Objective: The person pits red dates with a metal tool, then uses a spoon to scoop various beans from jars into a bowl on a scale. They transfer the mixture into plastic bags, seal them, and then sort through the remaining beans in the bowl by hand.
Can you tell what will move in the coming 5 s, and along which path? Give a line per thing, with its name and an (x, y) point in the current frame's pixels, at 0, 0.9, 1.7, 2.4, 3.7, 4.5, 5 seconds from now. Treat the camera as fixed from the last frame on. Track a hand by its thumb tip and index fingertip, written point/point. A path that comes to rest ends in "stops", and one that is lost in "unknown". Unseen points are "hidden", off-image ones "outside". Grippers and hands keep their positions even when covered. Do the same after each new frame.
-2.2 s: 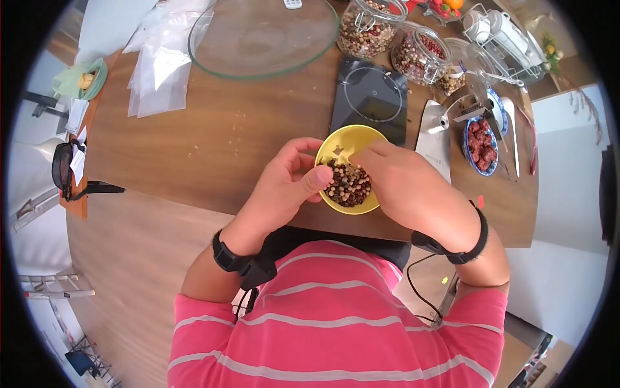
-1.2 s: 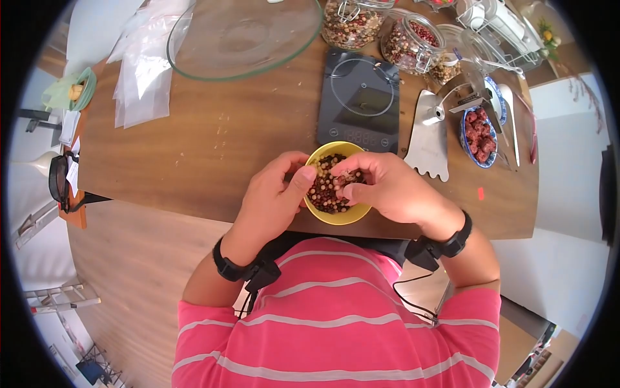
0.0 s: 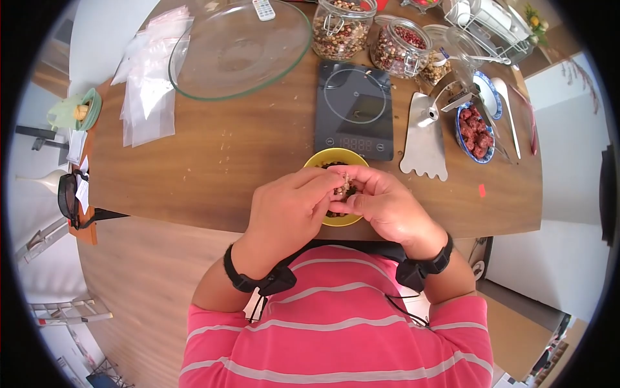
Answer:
left hand: (328, 191)/(338, 179) (335, 191)/(346, 174) (332, 201)/(344, 173) (330, 187)/(330, 179) (286, 179)/(285, 177) (287, 178)/(287, 173) (286, 170)/(288, 174)
right hand: (343, 202)/(325, 174) (339, 197)/(324, 174) (353, 188)/(337, 167) (355, 193)/(340, 168) (353, 176)/(341, 154) (356, 176)/(338, 167) (431, 28)/(415, 28)

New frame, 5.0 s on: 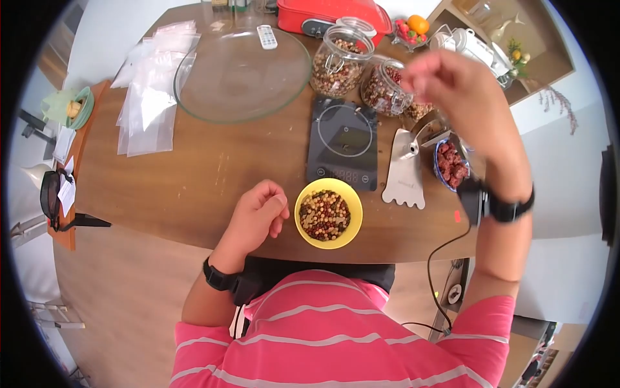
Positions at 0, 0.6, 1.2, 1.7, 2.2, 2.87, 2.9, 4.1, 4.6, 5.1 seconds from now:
left hand: (282, 196)/(284, 200) (285, 203)/(285, 204) (371, 144)/(370, 137) (450, 73)/(451, 69) (334, 137)/(328, 137) (297, 200)/(287, 200) (297, 199)/(288, 199) (243, 212)/(270, 210) (257, 213)/(275, 215) (257, 215)/(274, 214)
right hand: (423, 81)/(410, 80) (360, 9)/(352, 4) (391, 188)/(384, 182) (396, 186)/(391, 183) (383, 195)/(378, 188) (352, 200)/(349, 188) (352, 200)/(347, 188) (298, 213)/(293, 205) (300, 220)/(304, 212) (308, 211)/(307, 208)

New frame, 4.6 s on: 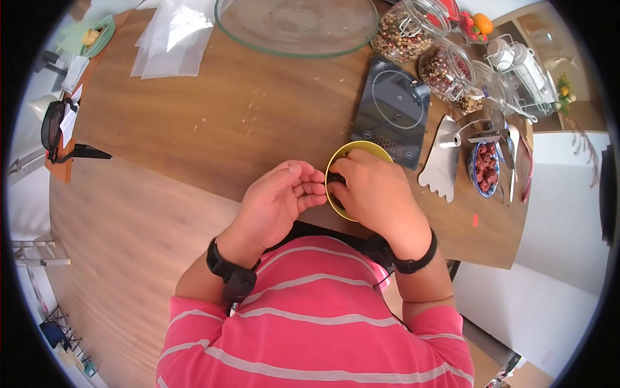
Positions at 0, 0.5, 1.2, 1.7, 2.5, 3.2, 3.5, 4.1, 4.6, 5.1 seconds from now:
yellow bowl of mixed beans: (358, 179) (358, 179) (358, 179) (358, 179) (358, 179) (358, 179) (358, 179) (370, 192) (372, 193) (374, 207)
left hand: (291, 164)/(311, 171) (291, 166)/(312, 169) (298, 170)/(315, 170) (291, 169)/(313, 169) (290, 161)/(305, 178) (319, 169)/(322, 187) (321, 171)/(322, 188) (343, 190)/(340, 199) (342, 189)/(341, 196) (355, 197)/(342, 198)
right hand: (337, 183)/(343, 175) (348, 174)/(347, 170) (340, 178)/(343, 176) (367, 174)/(363, 163) (390, 191)/(388, 185) (370, 193)/(366, 187) (375, 199)/(370, 192) (369, 212)/(355, 204) (373, 217)/(357, 208) (361, 240)/(358, 209)

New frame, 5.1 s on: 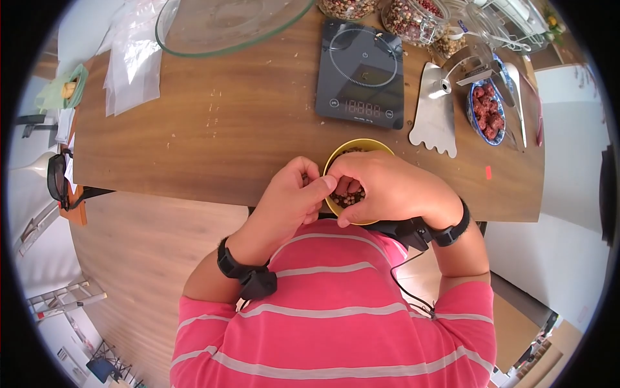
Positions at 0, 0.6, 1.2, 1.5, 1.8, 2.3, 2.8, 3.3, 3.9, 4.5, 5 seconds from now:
yellow bowl of mixed beans: (359, 180) (335, 155) (335, 154) (333, 155) (334, 154) (334, 154) (334, 155) (336, 156) (338, 156) (346, 165) (352, 168)
left hand: (329, 175)/(317, 178) (306, 167)/(295, 171) (303, 162)/(297, 170) (303, 164)/(296, 172) (304, 164)/(297, 172) (302, 163)/(297, 170) (303, 164)/(297, 170) (278, 152)/(299, 168) (299, 161)/(303, 173) (308, 165)/(305, 172) (312, 168)/(310, 177)
right hand: (345, 220)/(336, 187) (343, 172)/(328, 162) (329, 169)/(312, 164) (340, 155)/(321, 155) (346, 174)/(330, 170) (327, 181)/(320, 172) (331, 170)/(322, 165) (303, 179)/(293, 171) (332, 177)/(327, 177) (336, 183)/(324, 185) (336, 186)/(330, 185)

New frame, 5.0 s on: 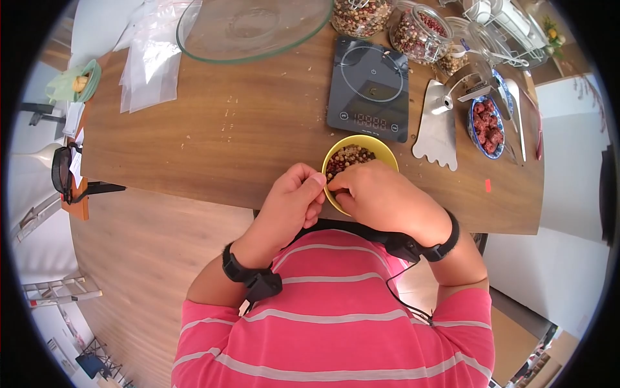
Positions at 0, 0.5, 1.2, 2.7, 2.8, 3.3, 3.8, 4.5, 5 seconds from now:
yellow bowl of mixed beans: (359, 175) (361, 197) (363, 195) (370, 178) (371, 179) (368, 179) (376, 179) stops
left hand: (322, 174)/(320, 183) (323, 175)/(319, 182) (336, 181)/(324, 183) (337, 174)/(326, 180) (338, 175)/(327, 181) (338, 176)/(326, 182) (326, 167)/(323, 179) (323, 169)/(346, 166) (368, 174)/(376, 172)
right hand: (343, 193)/(337, 192) (341, 219)/(341, 205) (387, 183)/(373, 168) (358, 165)/(345, 169) (365, 155)/(352, 164) (413, 146)/(374, 149) (394, 170)/(373, 156) (446, 152)/(397, 144) (447, 176)/(378, 150)

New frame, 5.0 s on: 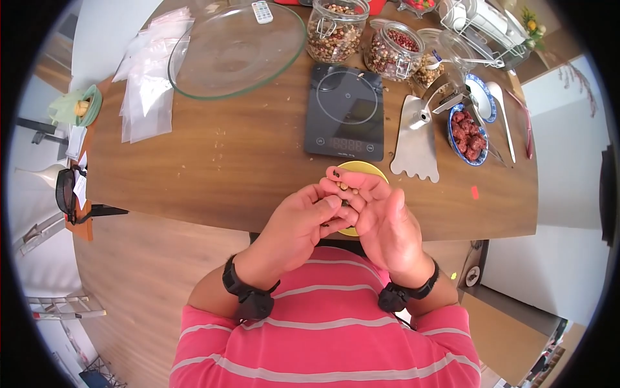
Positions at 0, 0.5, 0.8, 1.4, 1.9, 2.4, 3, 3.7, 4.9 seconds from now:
left hand: (336, 195)/(346, 193) (336, 188)/(351, 189) (330, 184)/(350, 189) (330, 186)/(343, 190) (329, 183)/(351, 185) outside outside/(364, 4) (371, 214)/(377, 207) outside
right hand: (403, 191)/(342, 173) (429, 183)/(364, 170) (379, 200)/(370, 186) (353, 203)/(352, 194) (385, 187)/(381, 194) (426, 197)/(422, 206) (430, 176)/(421, 179) (410, 169)/(374, 169) (485, 203)/(475, 204)

